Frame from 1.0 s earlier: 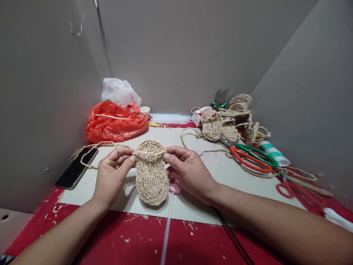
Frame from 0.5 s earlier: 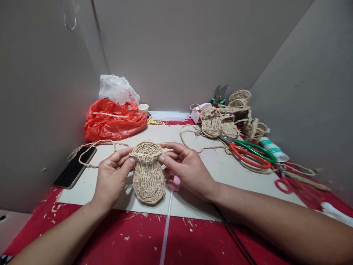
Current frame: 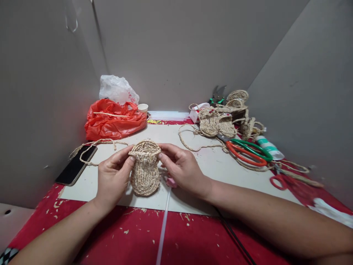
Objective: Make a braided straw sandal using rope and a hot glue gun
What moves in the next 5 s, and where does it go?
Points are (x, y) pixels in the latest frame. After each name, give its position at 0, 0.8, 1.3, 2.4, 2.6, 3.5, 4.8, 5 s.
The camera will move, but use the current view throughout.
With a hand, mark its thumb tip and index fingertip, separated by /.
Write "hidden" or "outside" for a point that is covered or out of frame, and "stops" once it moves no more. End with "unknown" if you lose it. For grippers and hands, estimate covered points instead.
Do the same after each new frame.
braided straw sandal with rope strap: (146, 169) (147, 164) (150, 163) (142, 163) (142, 164) (139, 160) (140, 165) (140, 165)
large scissors with green and orange handles: (239, 147) (239, 147) (239, 147) (239, 147) (239, 147) (239, 147) (244, 145) (255, 147)
left hand: (136, 156)/(134, 147) (139, 153)/(130, 134) (142, 153)/(133, 135) (134, 151)/(125, 135) (135, 151)/(126, 135) (131, 151)/(125, 147) (136, 154)/(135, 147) (137, 154)/(135, 150)
right hand: (158, 156)/(149, 148) (160, 151)/(148, 148) (160, 148)/(154, 155) (158, 149)/(150, 152) (155, 154)/(148, 153) (161, 149)/(156, 148) (244, 149)/(250, 149) (256, 150)/(275, 153)

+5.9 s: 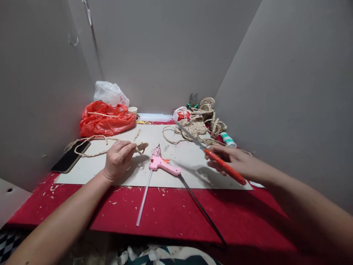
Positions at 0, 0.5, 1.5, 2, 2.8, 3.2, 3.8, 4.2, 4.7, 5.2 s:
braided straw sandal with rope strap: (139, 148) (143, 151) (140, 161) (142, 161) (141, 161) (138, 161) (140, 163) (139, 165) (134, 169) (128, 175)
large scissors with green and orange handles: (212, 154) (184, 162) (179, 163) (177, 162) (174, 160) (191, 146) (211, 156) stops
left hand: (135, 151)/(137, 147) (136, 153)/(141, 150) (134, 152)/(140, 148) (137, 154)/(143, 151) (139, 152)/(144, 150) (131, 146)/(135, 144) (134, 148)/(138, 148) (136, 150)/(140, 150) (140, 160)/(138, 159) (134, 168)/(130, 161)
right hand: (206, 166)/(208, 162) (178, 170)/(185, 169) (174, 170)/(181, 172) (172, 170)/(179, 172) (169, 165)/(177, 171) (187, 148)/(197, 152) (152, 147)/(155, 154) (138, 151)/(141, 155) (143, 148)/(145, 155) (155, 147)/(157, 153)

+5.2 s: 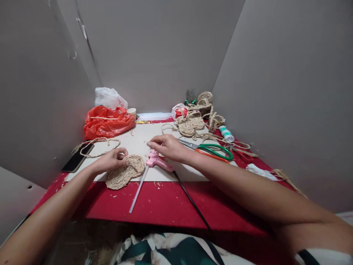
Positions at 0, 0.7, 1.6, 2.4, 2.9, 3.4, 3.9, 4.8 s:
braided straw sandal with rope strap: (126, 172) (118, 156) (122, 153) (127, 154) stops
pink hot glue gun: (156, 160) (154, 160) (165, 127) (153, 148) (154, 150) (153, 155) stops
left hand: (131, 165)/(127, 159) (115, 146)/(119, 144) (118, 145)/(115, 145) (125, 146)/(124, 144) (125, 146)/(125, 144) (126, 146)/(125, 144) (125, 147)/(126, 145) (125, 149)/(125, 145)
right hand: (148, 145)/(150, 151) (158, 166)/(155, 154) (157, 135)/(158, 147) (145, 158)/(143, 161) (146, 158)/(147, 162) (148, 162)/(155, 165) stops

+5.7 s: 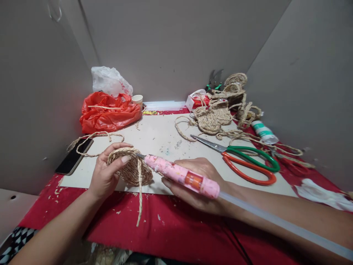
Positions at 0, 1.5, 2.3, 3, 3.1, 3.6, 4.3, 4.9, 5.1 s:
braided straw sandal with rope strap: (133, 168) (134, 170) (131, 170) (116, 193) (115, 194) (110, 197) (116, 194) (112, 178) (114, 182)
pink hot glue gun: (181, 175) (180, 173) (177, 170) (173, 171) (173, 172) (173, 175) (170, 178) (183, 159) (179, 168)
left hand: (130, 157)/(129, 149) (131, 158)/(130, 150) (125, 154)/(125, 146) (117, 160)/(120, 159) (119, 158)/(124, 159) (122, 157)/(127, 159) (123, 155)/(129, 155) (103, 152)/(104, 149) (108, 157)/(108, 154)
right hand: (167, 182)/(179, 190) (166, 180)/(176, 189) (167, 178)/(172, 186) (159, 186)/(160, 190) (159, 188)/(170, 193) (163, 187)/(182, 194) (162, 188)/(178, 194) (187, 166)/(193, 164) (192, 166)/(191, 157)

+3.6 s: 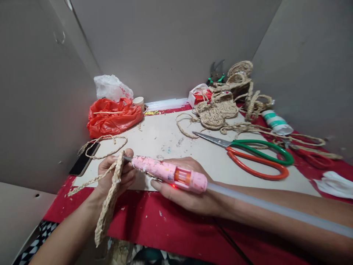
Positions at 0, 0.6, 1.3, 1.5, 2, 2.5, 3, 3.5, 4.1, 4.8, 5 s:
braided straw sandal with rope strap: (111, 193) (117, 191) (114, 177) (115, 180) (124, 180) (136, 161) (141, 154) (144, 149) (150, 147) (144, 132) (143, 129)
pink hot glue gun: (169, 173) (168, 176) (183, 159) (182, 170) stops
left hand: (121, 158)/(126, 159) (122, 156)/(128, 156) (104, 154)/(106, 151) (108, 159)/(109, 156) (120, 157)/(121, 154) (114, 149)/(119, 156) (121, 148)/(119, 154) (127, 154)/(126, 156) (127, 157)/(125, 150) (88, 147)/(88, 145) (101, 207)/(82, 197)
right hand: (155, 183)/(173, 189) (156, 184)/(171, 190) (188, 164)/(195, 162) (190, 164)/(190, 155) (132, 178)/(138, 184) (143, 162)/(151, 167) (143, 154)/(154, 158) (147, 148)/(156, 153) (154, 148)/(161, 155) (156, 140)/(161, 146) (155, 141)/(161, 148)

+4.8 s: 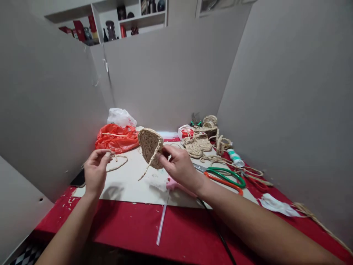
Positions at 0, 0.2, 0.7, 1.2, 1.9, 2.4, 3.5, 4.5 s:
braided straw sandal with rope strap: (151, 148) (152, 146) (151, 150) (151, 153) (144, 162) (141, 165) (144, 165) (137, 167)
left hand: (111, 154)/(110, 153) (130, 181)/(125, 171) (145, 180)/(142, 166) (138, 171)/(141, 166) (128, 161)/(132, 152) (123, 162)/(120, 154) (129, 153)/(125, 148) (130, 147)/(126, 146)
right hand: (158, 154)/(161, 158) (158, 154)/(161, 159) (157, 156)/(160, 162) (157, 157)/(162, 164) (151, 165)/(154, 172) (149, 170)/(157, 177) (151, 169)/(153, 175) (169, 141)/(168, 150)

